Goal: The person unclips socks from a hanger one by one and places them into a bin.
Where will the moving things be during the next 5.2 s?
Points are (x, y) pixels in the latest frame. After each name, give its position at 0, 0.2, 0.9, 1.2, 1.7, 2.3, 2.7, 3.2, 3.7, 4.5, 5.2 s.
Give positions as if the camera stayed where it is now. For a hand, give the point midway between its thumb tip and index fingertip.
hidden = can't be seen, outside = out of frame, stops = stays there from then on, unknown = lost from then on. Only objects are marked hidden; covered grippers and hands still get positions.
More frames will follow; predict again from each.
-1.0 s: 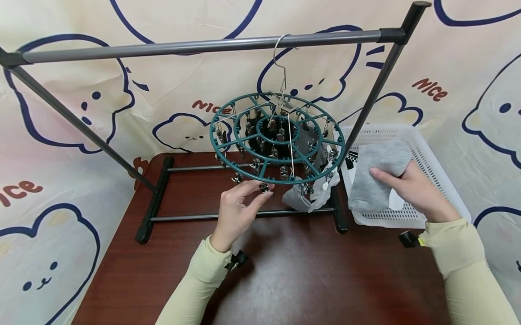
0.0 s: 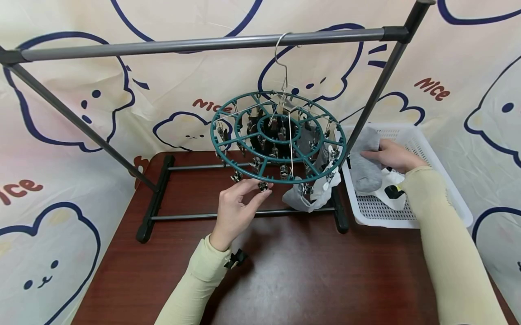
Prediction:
gray sock: (365, 162) (363, 165) (364, 167) (364, 168) (365, 173) stops
gray sock: (295, 199) (295, 199) (295, 199) (295, 199) (295, 199) (295, 199) (295, 199) (295, 199) (295, 199) (295, 199) (292, 215)
left hand: (265, 188) (264, 188) (262, 187) (261, 187) (261, 186) (260, 186) (259, 186) (258, 186) stops
right hand: (356, 153) (354, 155) (356, 158) (357, 159) (356, 160) (354, 168) (355, 166) (363, 150) (342, 196) (291, 203) (277, 212)

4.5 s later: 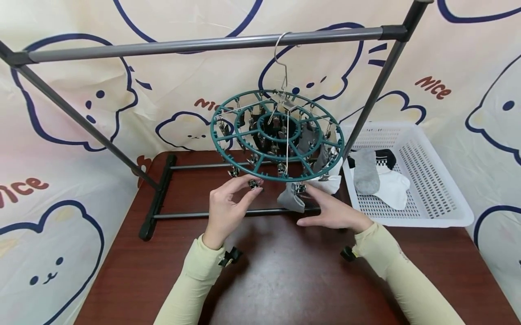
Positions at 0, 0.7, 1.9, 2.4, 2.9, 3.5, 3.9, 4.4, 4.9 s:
gray sock: (290, 200) (291, 211) (294, 221) (295, 222) (294, 222) stops
left hand: (255, 184) (255, 184) (296, 194) (301, 194) (299, 195) (300, 200) stops
right hand: (292, 201) (278, 210) (280, 208) (281, 205) (279, 207) (279, 211) stops

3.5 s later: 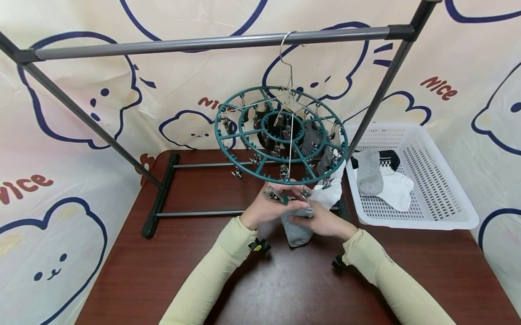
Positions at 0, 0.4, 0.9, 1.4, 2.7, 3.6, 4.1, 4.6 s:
gray sock: (298, 225) (298, 225) (298, 226) (298, 227) (298, 227) (321, 222) (356, 186) (394, 158)
left hand: (303, 200) (303, 200) (304, 199) (304, 202) (299, 198) (295, 195) stops
right hand: (281, 211) (282, 212) (281, 212) (282, 214) (287, 226) (318, 228) (341, 178) (379, 143)

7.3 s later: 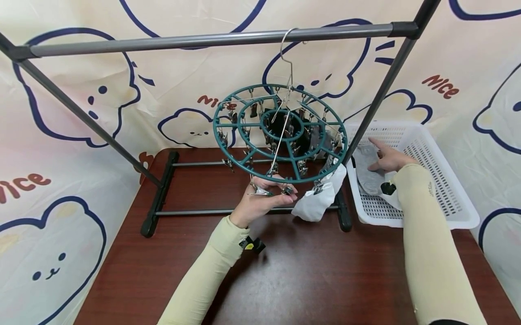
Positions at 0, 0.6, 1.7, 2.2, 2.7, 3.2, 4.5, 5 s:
white sock: (316, 201) (316, 201) (316, 201) (316, 201) (316, 201) (316, 201) (292, 225) (292, 225)
left hand: (290, 194) (287, 194) (285, 194) (282, 194) (269, 191) (252, 182) (277, 199) (292, 194)
right hand: (363, 152) (359, 163) (361, 163) (364, 150) (334, 195) (299, 205) (279, 213) (277, 210)

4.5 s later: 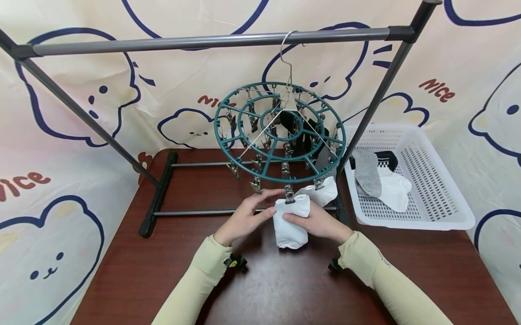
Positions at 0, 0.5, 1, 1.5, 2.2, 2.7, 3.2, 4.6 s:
white sock: (291, 222) (291, 222) (291, 223) (290, 223) (293, 225) (302, 230) (326, 210) (404, 156)
left hand: (276, 199) (290, 194) (290, 193) (289, 193) (285, 188) (279, 184) (275, 182) (265, 182)
right hand: (278, 213) (276, 210) (278, 205) (277, 206) (278, 215) (287, 224) (311, 207) (393, 151)

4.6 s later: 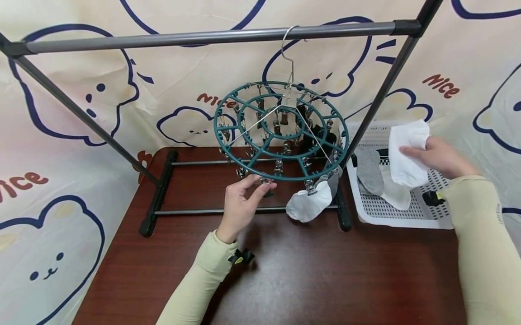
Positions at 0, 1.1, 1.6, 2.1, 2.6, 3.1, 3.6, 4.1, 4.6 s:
white sock: (408, 154) (394, 167) (394, 167) (394, 169) (395, 171) stops
left hand: (266, 182) (266, 181) (264, 180) (262, 181) (261, 180) (260, 180) (258, 180) (248, 178) (242, 178)
right hand: (397, 149) (388, 161) (391, 151) (387, 164) (389, 169) (393, 166) (385, 153) (327, 207) (285, 215)

